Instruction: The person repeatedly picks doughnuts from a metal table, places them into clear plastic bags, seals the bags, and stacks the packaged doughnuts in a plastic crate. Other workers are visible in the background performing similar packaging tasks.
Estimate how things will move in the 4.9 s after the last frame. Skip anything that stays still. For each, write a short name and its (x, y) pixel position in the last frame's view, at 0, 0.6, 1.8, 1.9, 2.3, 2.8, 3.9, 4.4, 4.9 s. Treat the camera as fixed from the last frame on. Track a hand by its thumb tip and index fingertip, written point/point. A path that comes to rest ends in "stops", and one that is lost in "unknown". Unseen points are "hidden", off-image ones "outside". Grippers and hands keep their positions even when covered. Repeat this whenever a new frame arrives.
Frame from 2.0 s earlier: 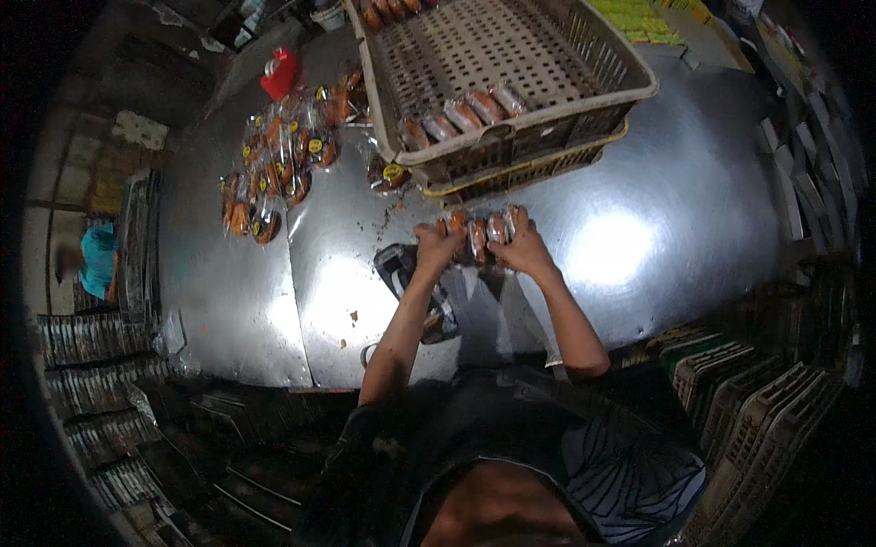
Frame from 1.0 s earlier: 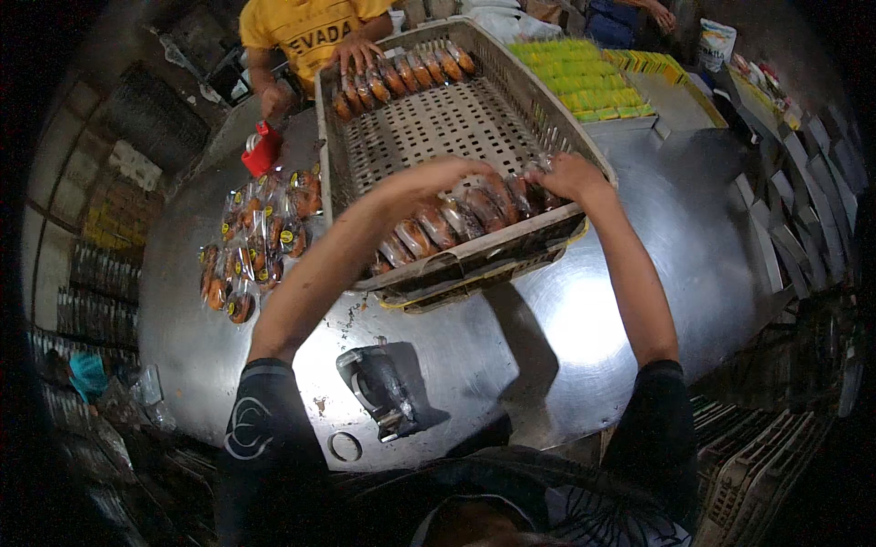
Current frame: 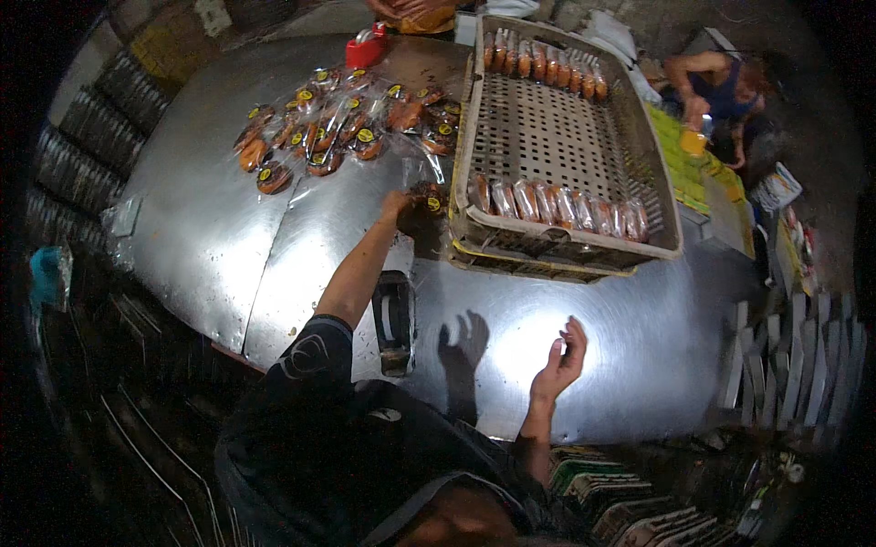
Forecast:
bagged doughnut: (428, 202) (368, 357) (358, 367) (359, 378) (358, 370) (344, 359) (297, 330) (304, 347) (297, 300)
left hand: (414, 196)/(408, 200) (354, 341)/(354, 331) (348, 335)/(352, 325) (347, 345)/(349, 330) (360, 355)/(360, 359) (329, 329)/(336, 330) (265, 311)/(281, 313) (274, 351)/(274, 330) (269, 287)/(275, 280)
right hand: (557, 338)/(566, 327) (372, 349)/(378, 327) (367, 339)/(372, 331) (358, 347)/(359, 340) (351, 380)/(360, 372) (391, 371)/(436, 352) (421, 340)/(427, 344) (305, 324)/(312, 311) (321, 330)/(344, 296)

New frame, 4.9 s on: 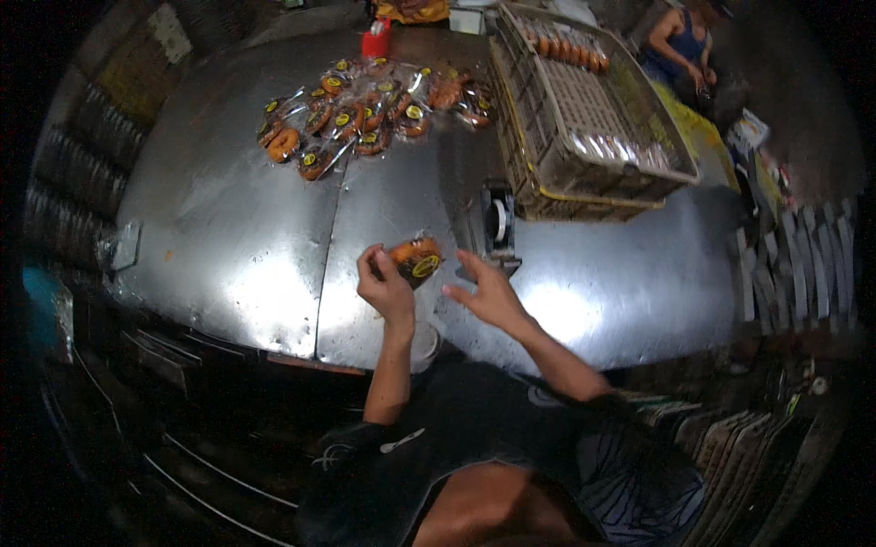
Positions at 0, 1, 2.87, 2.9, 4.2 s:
bagged doughnut: (416, 260) (524, 227) stops
bagged doughnut: (315, 163) (349, 191) (495, 319) (495, 318) (473, 359)
left hand: (382, 251)/(379, 247) (350, 182)/(329, 183) (480, 293)/(467, 280) (482, 293)/(467, 280) (477, 327)/(477, 327)
right hand: (443, 289)/(455, 252) (509, 226)/(537, 210) (499, 286)/(490, 274) (496, 290)/(485, 276) (473, 357)/(486, 338)

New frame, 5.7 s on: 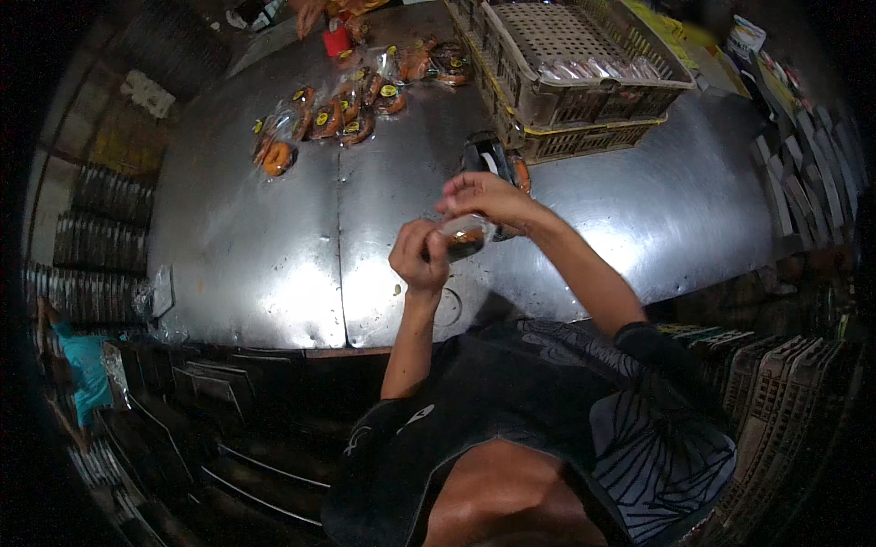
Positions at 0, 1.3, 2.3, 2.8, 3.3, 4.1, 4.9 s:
bagged doughnut: (463, 238) (537, 178) stops
bagged doughnut: (356, 130) (413, 129) (502, 258) (497, 269) (510, 260) (493, 266) (462, 242)
left hand: (433, 230)/(432, 222) (410, 119)/(393, 117) (503, 245)/(495, 240) (489, 225)/(493, 221) (497, 232)/(488, 216) (474, 245)/(478, 242) (431, 234)/(433, 228)
right hand: (441, 203)/(442, 196) (521, 180)/(553, 159) (515, 222)/(501, 221) (516, 238)/(500, 200) (505, 228)/(503, 213) (498, 219)/(513, 212) (488, 248)/(484, 240)

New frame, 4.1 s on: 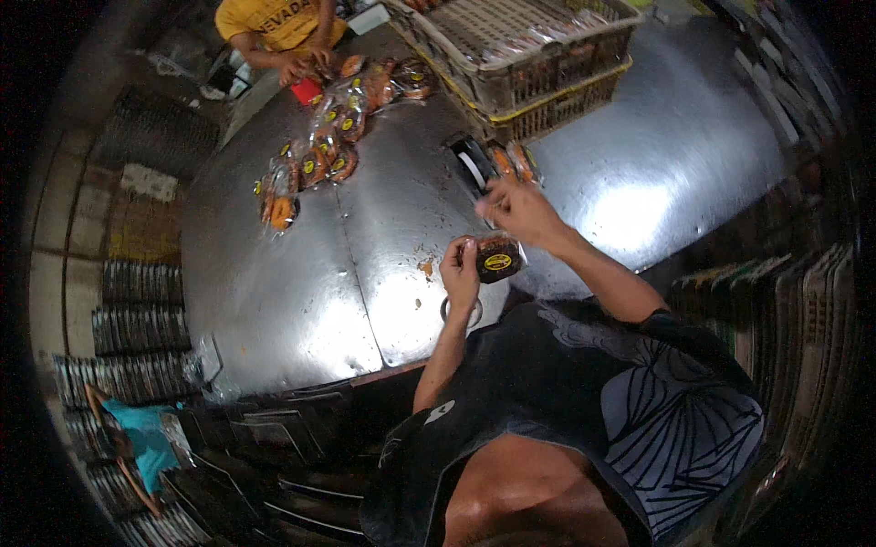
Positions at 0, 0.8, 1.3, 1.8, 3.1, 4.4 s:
bagged doughnut: (495, 258) (450, 244) (459, 250) (519, 195) (538, 153) (538, 153)
bagged doughnut: hidden hidden hidden hidden (454, 217) (485, 254)
left hand: (470, 243)/(475, 240) (420, 244)/(422, 238) (418, 257)/(429, 245) (456, 220)/(450, 200) (444, 222)/(435, 211) (480, 237)/(480, 229)
right hand: (485, 212)/(501, 201) (469, 243)/(468, 236) (435, 233)/(431, 224) (535, 179)/(520, 176) (466, 210)/(465, 194) (489, 218)/(486, 216)

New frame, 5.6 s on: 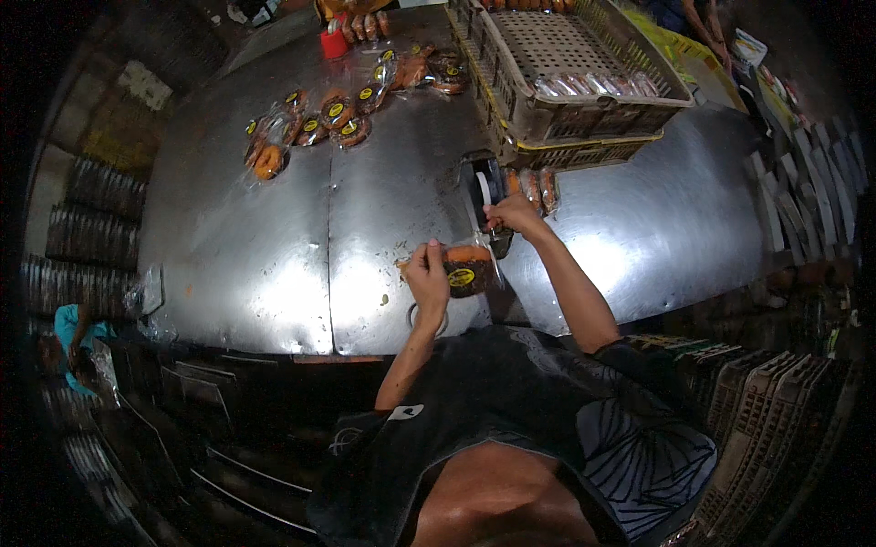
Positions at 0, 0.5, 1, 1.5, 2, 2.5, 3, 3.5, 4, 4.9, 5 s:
bagged doughnut: (465, 271) (455, 252) (456, 259) (541, 198) (564, 188) stops
bagged doughnut: (337, 111) (337, 111) (337, 111) (337, 111) (336, 119) (437, 183) (477, 264) (465, 273) (493, 283) (468, 279) (465, 276)
left hand: (430, 241)/(439, 254) (418, 243)/(427, 246) (415, 239)/(423, 247) (444, 189)/(432, 176) (335, 107)/(330, 117) (435, 187)/(426, 168) (487, 270)/(479, 254) (445, 257)/(440, 251) (472, 257)/(461, 234) (442, 254)/(444, 258) (432, 251)/(436, 256)
right hand: (484, 204)/(492, 223) (502, 261)/(502, 257) (442, 220)/(445, 210) (553, 206)/(553, 191) (550, 188)/(571, 176) (463, 193)/(470, 168) (512, 235)/(498, 245) (477, 252)/(468, 249) (485, 240)/(483, 234) (486, 216)/(505, 215) (481, 214)/(493, 224)

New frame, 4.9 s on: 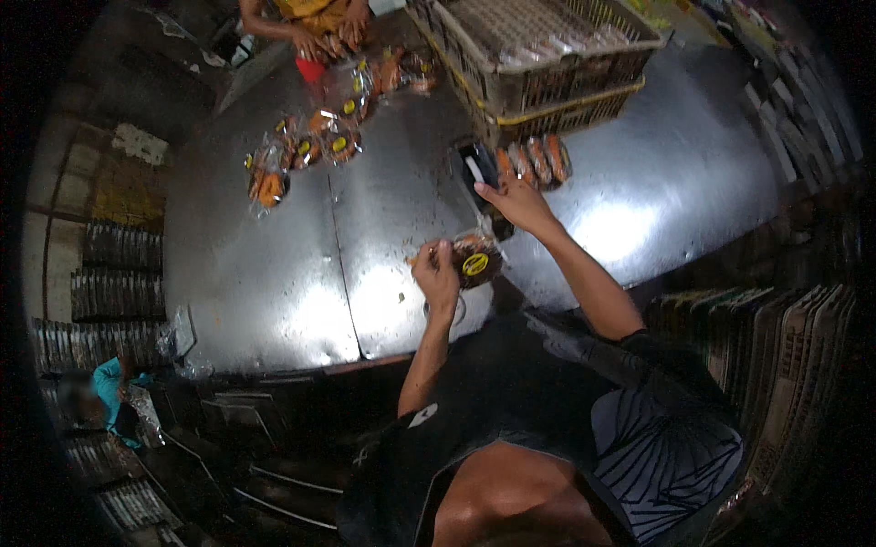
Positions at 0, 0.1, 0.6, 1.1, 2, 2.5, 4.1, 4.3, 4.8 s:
bagged doughnut: (504, 165) (504, 165) (504, 165) (504, 165) (498, 165) (507, 165) (477, 44) stops
bagged doughnut: (521, 163) (521, 163) (521, 163) (521, 163) (515, 165) (523, 165) (493, 39) stops
bagged doughnut: (539, 160) (539, 160) (539, 160) (539, 160) (532, 162) (543, 163) (508, 35) stops
bagged doughnut: (557, 157) (557, 157) (557, 157) (557, 157) (548, 156) (559, 159) (522, 30) stops
bagged doughnut: (474, 261) (470, 259) (442, 240) (495, 237) (565, 150) (573, 150) (536, 28) stops
bagged doughnut: (342, 145) (342, 145) (342, 145) (342, 145) (342, 145) (342, 145) (342, 145) (342, 145) (405, 148)
left hand: (442, 241)/(446, 245) (432, 240)/(438, 245) (409, 236)/(416, 239) (457, 225)/(464, 224) (529, 168)/(488, 174) (532, 165)/(494, 166) (397, 40)/(390, 41) (330, 147)/(318, 151) (398, 151)/(394, 156)
right hand: (480, 196)/(500, 192) (477, 196)/(492, 204) (506, 235)/(504, 234) (478, 211)/(478, 202) (540, 161)/(569, 143) (556, 160)/(573, 147) (535, 38)/(536, 6) (545, 83)/(553, 54) (545, 67)/(552, 41)

